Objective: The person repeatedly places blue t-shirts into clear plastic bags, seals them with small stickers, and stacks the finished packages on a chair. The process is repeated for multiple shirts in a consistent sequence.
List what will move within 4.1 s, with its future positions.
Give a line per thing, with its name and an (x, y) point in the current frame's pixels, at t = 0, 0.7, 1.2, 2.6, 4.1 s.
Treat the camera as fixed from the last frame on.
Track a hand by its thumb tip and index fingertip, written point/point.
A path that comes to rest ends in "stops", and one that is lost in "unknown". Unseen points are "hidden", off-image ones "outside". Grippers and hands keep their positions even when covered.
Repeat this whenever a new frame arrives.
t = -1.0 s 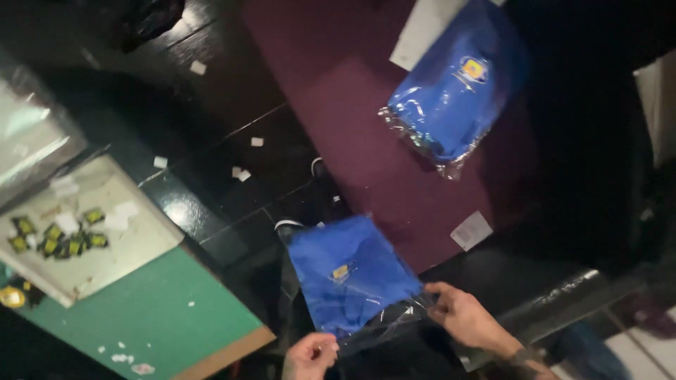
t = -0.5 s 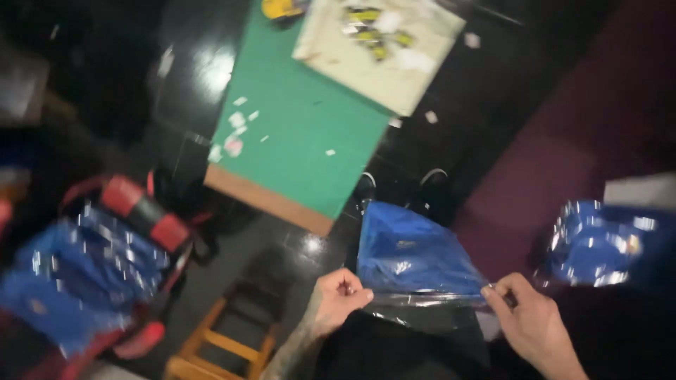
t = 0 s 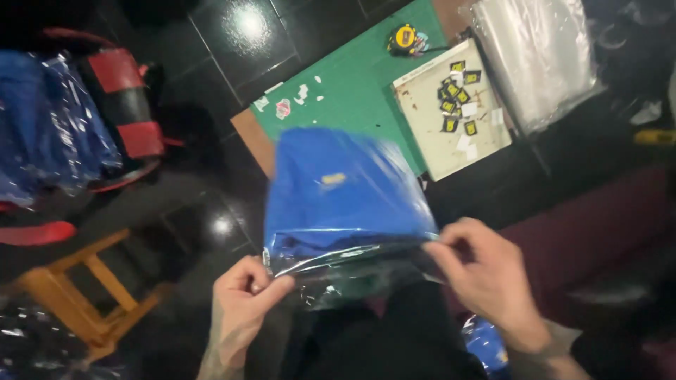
blue t-shirt in clear plastic bag: (343, 211) (318, 148) stops
small black and yellow sticker: (450, 125) (451, 127) (452, 130) (472, 150) (472, 146)
left hand: (288, 283)/(263, 295) (415, 195)/(400, 181) (443, 160)/(434, 151) (475, 159)/(470, 151) (475, 156)/(470, 150)
right hand: (433, 251)/(442, 249) (446, 129)/(465, 124) (449, 134)/(458, 142) (476, 152)/(482, 154) (482, 142)/(486, 147)

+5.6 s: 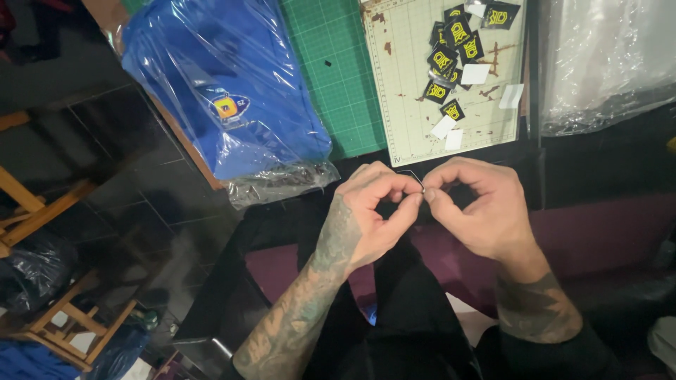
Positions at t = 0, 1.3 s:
left hand: (420, 195)/(419, 192) (414, 200)/(409, 207)

